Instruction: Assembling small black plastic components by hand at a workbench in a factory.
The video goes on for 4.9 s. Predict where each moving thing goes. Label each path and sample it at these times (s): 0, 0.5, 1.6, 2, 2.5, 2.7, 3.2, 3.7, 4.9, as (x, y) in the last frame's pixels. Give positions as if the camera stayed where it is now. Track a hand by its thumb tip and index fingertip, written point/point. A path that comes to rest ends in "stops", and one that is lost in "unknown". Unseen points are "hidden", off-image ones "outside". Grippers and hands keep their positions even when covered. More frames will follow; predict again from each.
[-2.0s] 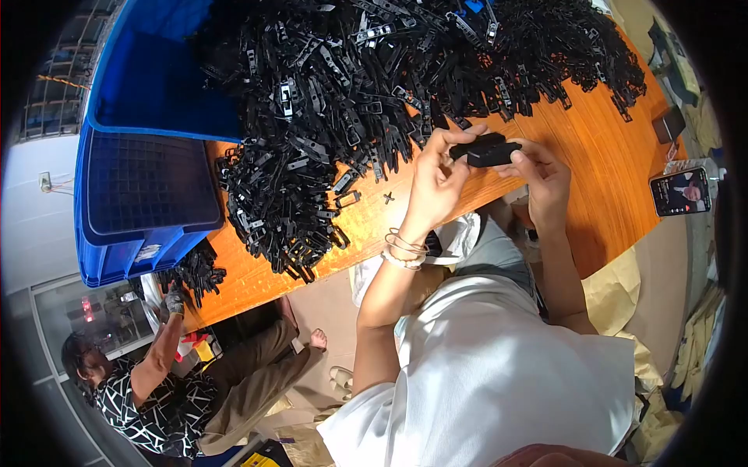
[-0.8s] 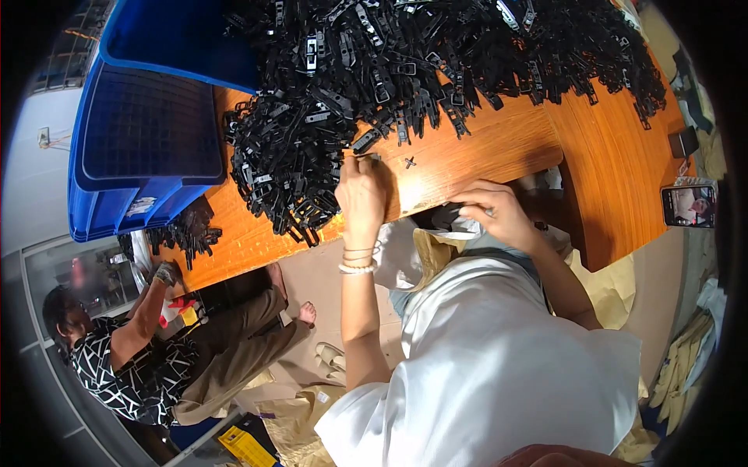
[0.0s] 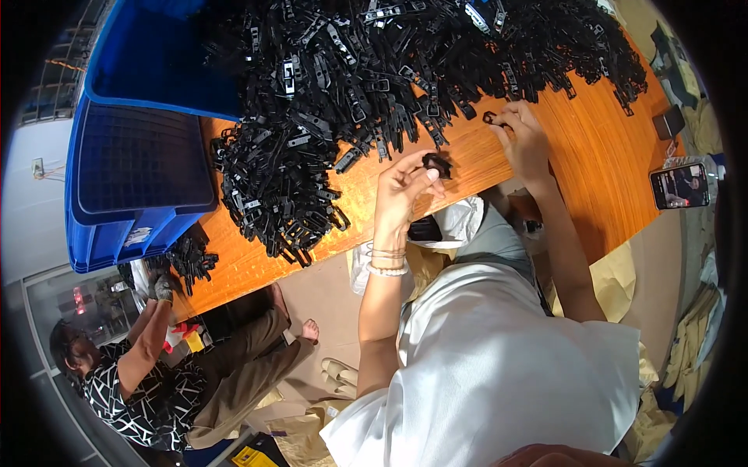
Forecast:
black plastic clip assembly: (436, 165) (473, 179) (510, 131) (487, 137) (489, 144) (513, 137) (514, 146) (507, 162) (465, 184)
black plastic lever piece: hidden hidden hidden hidden hidden hidden (485, 114) (469, 121) hidden
left hand: (435, 172)/(432, 150) (461, 162)/(483, 162) (440, 102)/(443, 107) (462, 127)/(468, 145) (505, 145)/(504, 156) (500, 113)/(498, 118) (486, 143)/(482, 130) (474, 122)/(462, 120) (468, 197)/(463, 172)
right hand: (498, 122)/(499, 117) (497, 167)/(488, 172) (526, 141)/(524, 132) (507, 142)/(503, 134) (509, 151)/(503, 141) (523, 144)/(516, 137) (531, 149)/(524, 143) (528, 162)/(520, 153) (490, 180)/(481, 161)

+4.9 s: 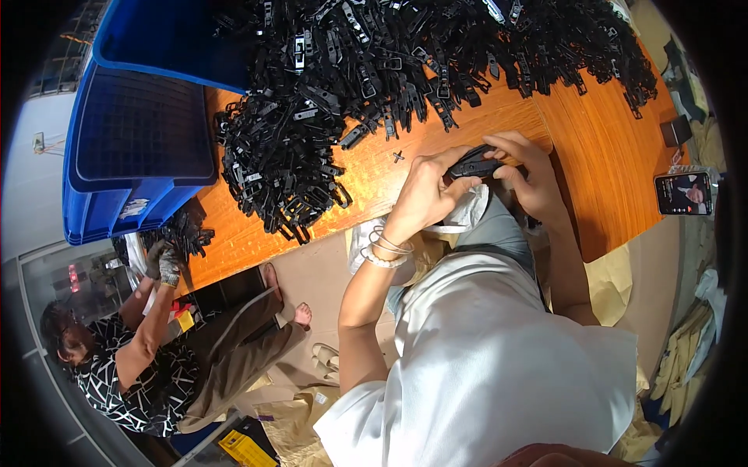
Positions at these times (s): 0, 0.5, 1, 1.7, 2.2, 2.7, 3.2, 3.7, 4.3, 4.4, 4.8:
black plastic clip assembly: hidden hidden (361, 138) (427, 157) (432, 158) (491, 121) (475, 124) (473, 134) (492, 121) stops
left hand: (474, 181)/(469, 155) (397, 154)/(388, 140) (362, 150)/(357, 150) (428, 168)/(423, 144) (435, 170)/(426, 147) (444, 92)/(436, 96) (450, 115)/(459, 132) (489, 134)/(487, 140) (437, 70)/(434, 69) (446, 79)/(441, 80) (448, 74)/(449, 67)
right hand: (497, 164)/(489, 144) (464, 194)/(456, 182) (489, 89)/(491, 85) (451, 163)/(445, 155) (452, 170)/(445, 160) (507, 132)/(502, 125) (498, 125)/(492, 120) (497, 137)/(491, 126) (509, 128)/(505, 123) stops

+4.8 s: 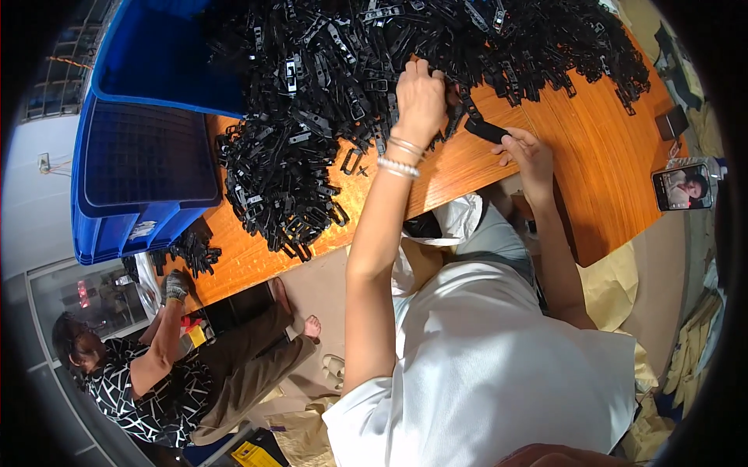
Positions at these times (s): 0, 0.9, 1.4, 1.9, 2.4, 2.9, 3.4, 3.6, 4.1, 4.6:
black plastic clip assembly: (487, 131) (476, 155) (454, 176) hidden hidden hidden hidden hidden hidden hidden
black plastic clip assembly: (352, 161) (352, 161) (352, 161) (363, 158) (375, 155) (446, 168) (456, 173) (464, 173) (503, 145) (482, 142)
left hand: (439, 88)/(439, 81) (473, 162)/(467, 137) (462, 194)/(460, 172) (353, 162)/(349, 159) (392, 165)/(371, 147) (447, 176)/(445, 159) (461, 185)/(452, 160) (458, 175)/(459, 158) (461, 132)/(450, 127) (469, 151)/(473, 144)
right hand: (505, 136)/(501, 130) (499, 159)/(497, 142) (481, 169)/(470, 153) (444, 202)/(438, 195) (519, 99)/(528, 96) (511, 126)/(511, 110) (477, 184)/(466, 172) (480, 188)/(470, 175) (518, 152)/(516, 143) (505, 139)/(499, 141)

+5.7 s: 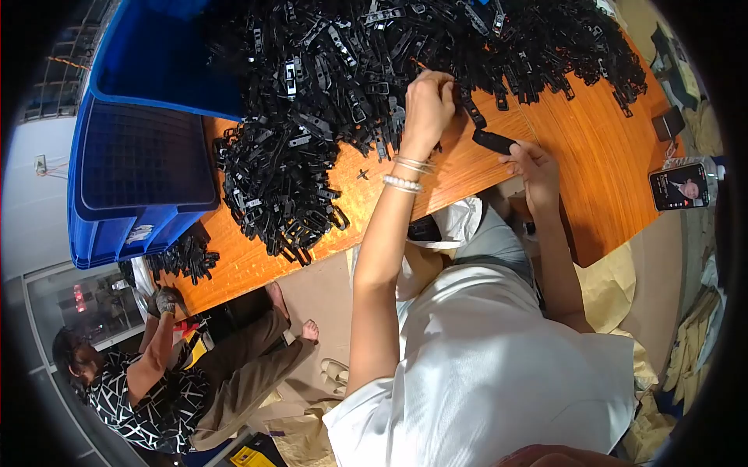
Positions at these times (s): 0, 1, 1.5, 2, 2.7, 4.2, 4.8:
black plastic clip assembly: (496, 142) (489, 150) (488, 153) (485, 156) (489, 153) (468, 169) (460, 185)
left hand: (449, 82)/(450, 80) (446, 66)/(448, 60) (463, 69)/(463, 63) (485, 36)/(487, 30) (412, 45)/(396, 29) (469, 182)/(462, 160) (461, 202)/(454, 179)
right hand: (514, 147)/(508, 144) (507, 150)/(501, 148) (507, 150)/(501, 149) (504, 154)/(498, 156) (507, 151)/(502, 150) (491, 167)/(489, 162) (483, 176)/(476, 158)

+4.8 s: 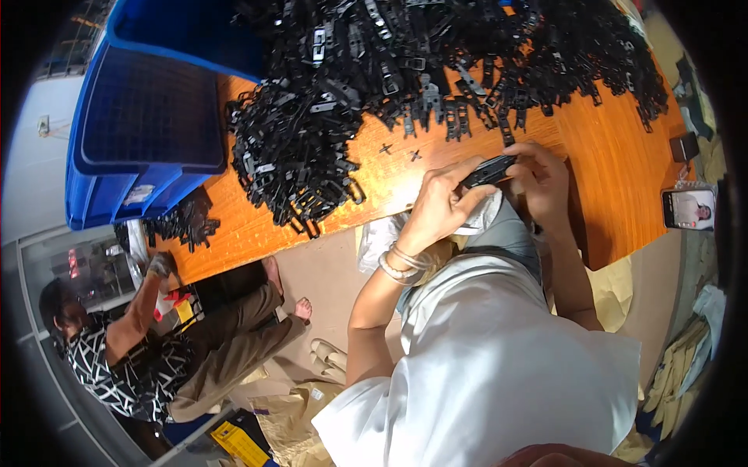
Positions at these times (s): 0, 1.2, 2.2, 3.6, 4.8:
black plastic clip assembly: hidden hidden (482, 163) (549, 138) (494, 156)
left hand: (487, 188)/(481, 165) (326, 116)/(321, 111) (488, 176)/(483, 147) (517, 144)/(502, 144) (507, 163)/(507, 161)
right hand: (511, 166)/(506, 147) (526, 145)/(524, 140) (511, 113)/(504, 103) (558, 148)/(553, 145) (518, 161)/(515, 159)

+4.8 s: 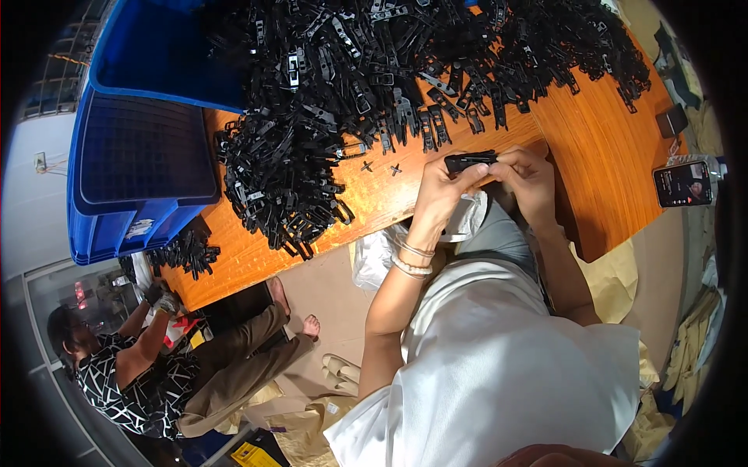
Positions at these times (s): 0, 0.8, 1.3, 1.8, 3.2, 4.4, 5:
black plastic clip assembly: (471, 161) (526, 128) (525, 131) (526, 123) (467, 167) hidden hidden
black plastic clip assembly: hidden hidden hidden hidden hidden (411, 160) (455, 158)
left hand: (484, 166)/(485, 164) (499, 50)/(500, 46) (499, 43)/(488, 42) (450, 47)/(449, 35) (470, 184)/(461, 158) (418, 170)/(407, 142) (461, 166)/(455, 145)
right hand: (495, 163)/(492, 161) (541, 134)/(537, 129) (540, 135)/(536, 132) (542, 129)/(536, 125) (489, 164)/(481, 144) (471, 139)/(466, 130) (470, 177)/(464, 160)

